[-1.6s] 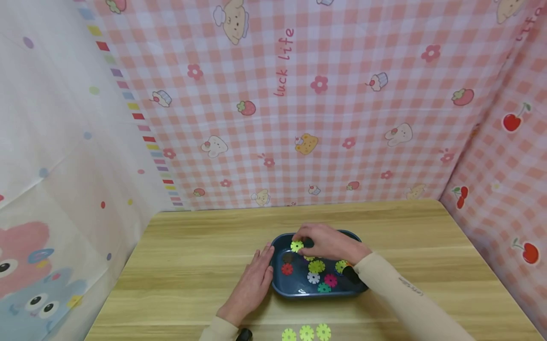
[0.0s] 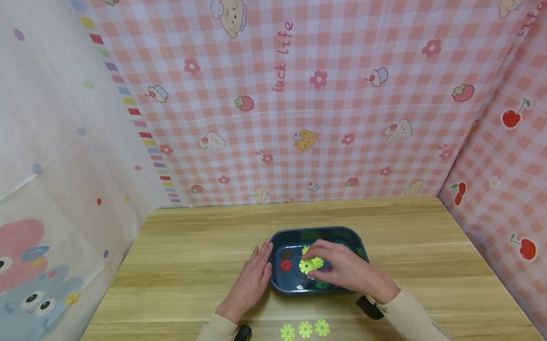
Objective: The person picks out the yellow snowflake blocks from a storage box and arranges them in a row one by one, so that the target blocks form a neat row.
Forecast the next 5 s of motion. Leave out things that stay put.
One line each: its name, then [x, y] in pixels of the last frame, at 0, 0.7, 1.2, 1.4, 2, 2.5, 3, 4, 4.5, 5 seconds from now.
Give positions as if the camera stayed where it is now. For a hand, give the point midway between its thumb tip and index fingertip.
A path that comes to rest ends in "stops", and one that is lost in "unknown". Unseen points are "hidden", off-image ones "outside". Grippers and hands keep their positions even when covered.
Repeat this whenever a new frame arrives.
yellow snowflake block: [306, 266] [317, 283] [326, 297] [328, 303] [335, 316] [339, 319] [338, 323] stops
right hand: [302, 264] [312, 280] [320, 293] [322, 299] [328, 313] [331, 315] [330, 319] stops

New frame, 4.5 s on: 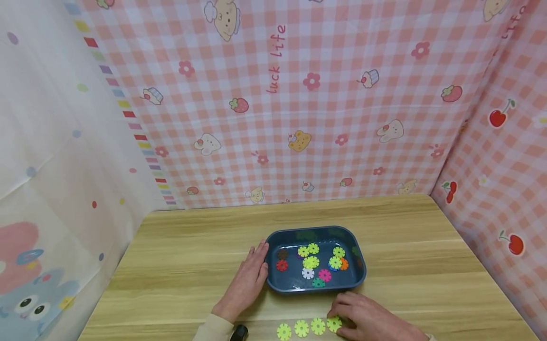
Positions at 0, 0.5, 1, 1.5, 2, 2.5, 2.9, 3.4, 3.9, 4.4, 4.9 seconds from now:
yellow snowflake block: [335, 263] [335, 263] [335, 263] [335, 263] [335, 263] [332, 262] [325, 263] stops
right hand: [326, 319] [324, 318] [328, 285] [328, 262] [322, 259] [317, 259] [311, 260] [315, 258] stops

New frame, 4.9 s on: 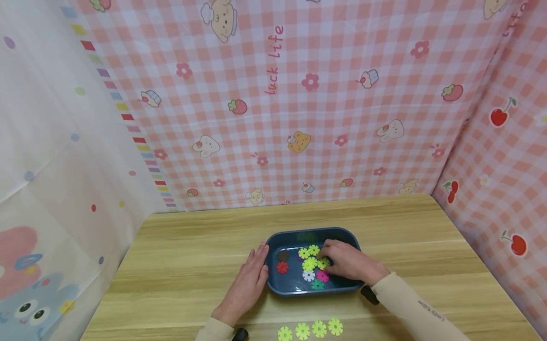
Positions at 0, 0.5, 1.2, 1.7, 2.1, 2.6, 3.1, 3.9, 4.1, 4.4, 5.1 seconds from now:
yellow snowflake block: [323, 263] [323, 261] [327, 269] [331, 276] [335, 282] [340, 292] [345, 303] [352, 316] [352, 318] stops
right hand: [317, 261] [318, 259] [321, 266] [325, 273] [329, 280] [333, 290] [336, 301] [342, 313] [342, 315] stops

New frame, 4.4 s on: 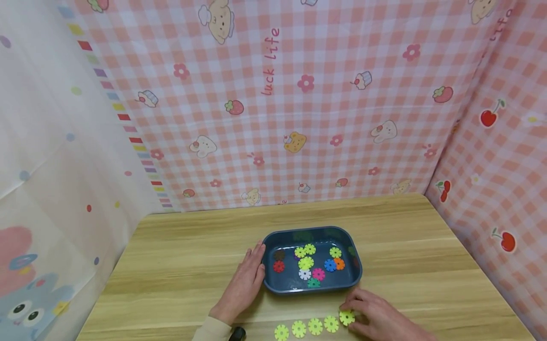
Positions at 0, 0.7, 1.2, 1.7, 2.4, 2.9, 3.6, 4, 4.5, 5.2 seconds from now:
right hand: [338, 315] [338, 316] [340, 313] [332, 284] [311, 259] [305, 258] stops

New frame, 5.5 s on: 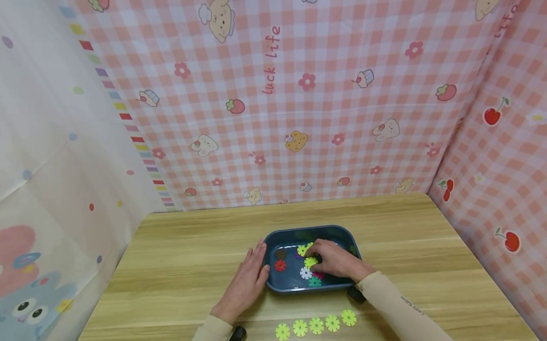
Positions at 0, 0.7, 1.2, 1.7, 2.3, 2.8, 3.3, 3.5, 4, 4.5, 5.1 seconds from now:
yellow snowflake block: [310, 262] [311, 263] [310, 256] [313, 253] [322, 260] [330, 270] [337, 278] [340, 282] [349, 293] [358, 302] [365, 310]
right hand: [305, 259] [306, 260] [305, 254] [308, 252] [318, 257] [324, 266] [330, 274] [334, 279] [341, 289] [349, 298] [355, 306]

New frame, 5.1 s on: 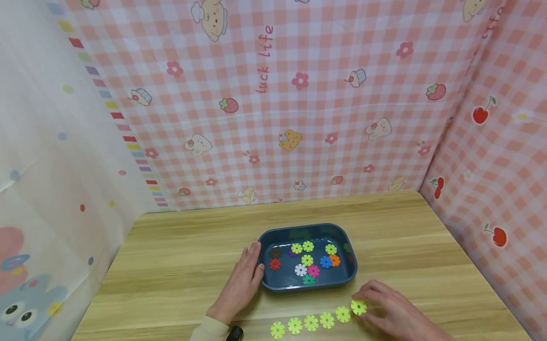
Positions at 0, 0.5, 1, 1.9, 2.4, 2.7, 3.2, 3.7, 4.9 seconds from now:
right hand: [349, 303] [349, 307] [349, 308] [337, 273] [319, 257] [311, 254] [305, 253] [303, 253] [301, 256]

